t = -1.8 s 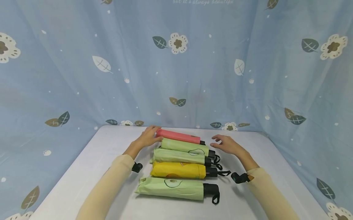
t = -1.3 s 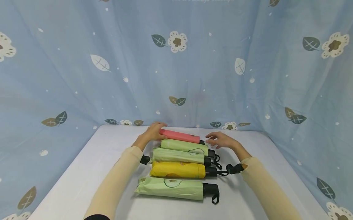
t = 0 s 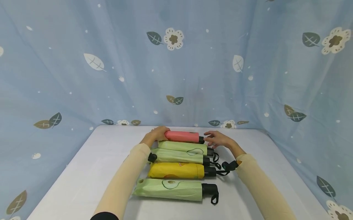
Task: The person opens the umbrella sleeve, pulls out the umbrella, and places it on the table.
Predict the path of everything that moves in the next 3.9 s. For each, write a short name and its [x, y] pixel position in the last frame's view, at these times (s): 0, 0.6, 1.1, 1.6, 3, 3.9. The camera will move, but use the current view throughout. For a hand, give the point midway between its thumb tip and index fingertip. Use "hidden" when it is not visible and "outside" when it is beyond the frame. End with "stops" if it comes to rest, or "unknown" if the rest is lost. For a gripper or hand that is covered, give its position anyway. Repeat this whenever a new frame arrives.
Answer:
black umbrella with yellow tip: [201, 140] [202, 140] [202, 135] [207, 131] [212, 138] [212, 138]
right hand: [204, 137] [205, 137] [205, 137] [204, 132] [207, 139] [212, 138]

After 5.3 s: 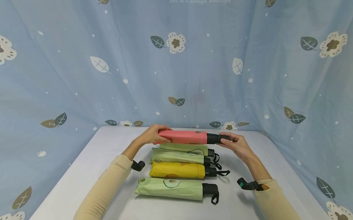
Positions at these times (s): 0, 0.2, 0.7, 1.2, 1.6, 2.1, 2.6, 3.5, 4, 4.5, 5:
pink umbrella sleeve: [182, 137] [181, 136] [179, 136] [177, 136] [176, 136] [176, 133] [177, 132] [184, 135] [183, 136] stops
black umbrella with yellow tip: [217, 139] [219, 139] [220, 139] [222, 140] [226, 141] [233, 143] [241, 148] [236, 147] [232, 145] stops
left hand: [170, 137] [169, 137] [167, 136] [165, 135] [164, 135] [165, 133] [165, 131] [173, 131] [170, 134] [164, 132] [165, 139]
right hand: [221, 138] [224, 138] [231, 138] [239, 141] [247, 143] [257, 146] [267, 152] [258, 150] [253, 147] [252, 144] [250, 144]

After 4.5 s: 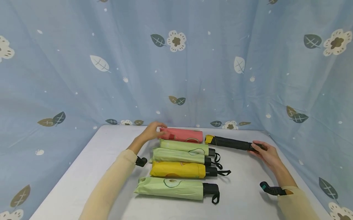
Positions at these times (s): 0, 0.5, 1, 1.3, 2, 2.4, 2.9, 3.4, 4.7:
green avocado umbrella sleeve: [184, 147] [184, 147] [184, 147] [185, 148] [184, 148] [185, 147] [185, 146] [184, 145] [186, 140]
black umbrella with pink tip: [212, 152] [212, 152] [212, 152] [212, 153] [211, 153] [211, 153] [211, 154] [210, 152] [218, 141]
left hand: [165, 131] [165, 138] [169, 143] [170, 146] [172, 147] [172, 147] [173, 146] [173, 146] [174, 142]
right hand: [253, 144] [251, 143] [253, 144] [255, 141] [252, 138] [252, 138] [243, 141] [239, 141] [214, 142]

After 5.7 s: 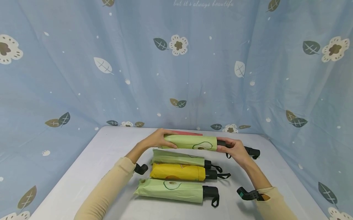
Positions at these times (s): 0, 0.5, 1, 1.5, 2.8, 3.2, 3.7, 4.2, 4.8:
green avocado umbrella sleeve: [189, 142] [187, 141] [185, 141] [184, 141] [178, 141] [177, 144] [178, 146] stops
black umbrella with pink tip: [222, 144] [222, 143] [223, 144] [224, 144] [228, 148] [233, 149] [237, 152] [239, 155] [239, 156]
left hand: [176, 143] [174, 141] [173, 140] [171, 141] [165, 140] [164, 142] [166, 143] [166, 141] [162, 145]
right hand: [216, 144] [218, 141] [221, 142] [226, 143] [249, 150] [255, 151] [261, 155] [262, 157] [260, 159]

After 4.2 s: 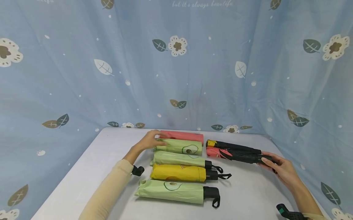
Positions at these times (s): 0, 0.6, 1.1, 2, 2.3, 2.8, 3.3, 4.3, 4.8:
green avocado umbrella sleeve: [179, 159] [179, 159] [179, 159] [180, 159] [180, 159] [180, 158] [179, 155] [182, 149] [183, 149]
black folded umbrella: [208, 165] [208, 165] [208, 165] [208, 165] [208, 165] [208, 165] [208, 160] [212, 153] [212, 153]
left hand: [166, 141] [162, 146] [162, 153] [168, 159] [168, 160] [168, 158] [168, 156] [170, 151] [170, 151]
right hand: [263, 157] [262, 160] [264, 160] [264, 156] [263, 157] [261, 158] [257, 158] [226, 152] [217, 154]

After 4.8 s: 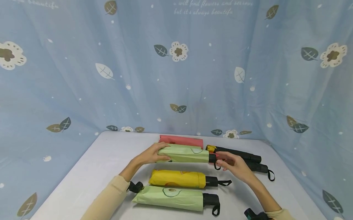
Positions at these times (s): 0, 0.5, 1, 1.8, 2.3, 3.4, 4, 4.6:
green avocado umbrella sleeve: [183, 153] [184, 155] [185, 157] [183, 157] [184, 158] [178, 158] stops
black folded umbrella: [212, 158] [215, 159] [217, 160] [218, 160] [219, 162] [221, 162] [224, 163] [230, 164]
left hand: [170, 156] [171, 156] [172, 158] [170, 156] [171, 158] [165, 157] stops
right hand: [218, 159] [213, 160] [212, 161] [217, 159] [217, 160] [232, 159] [241, 161] [254, 163]

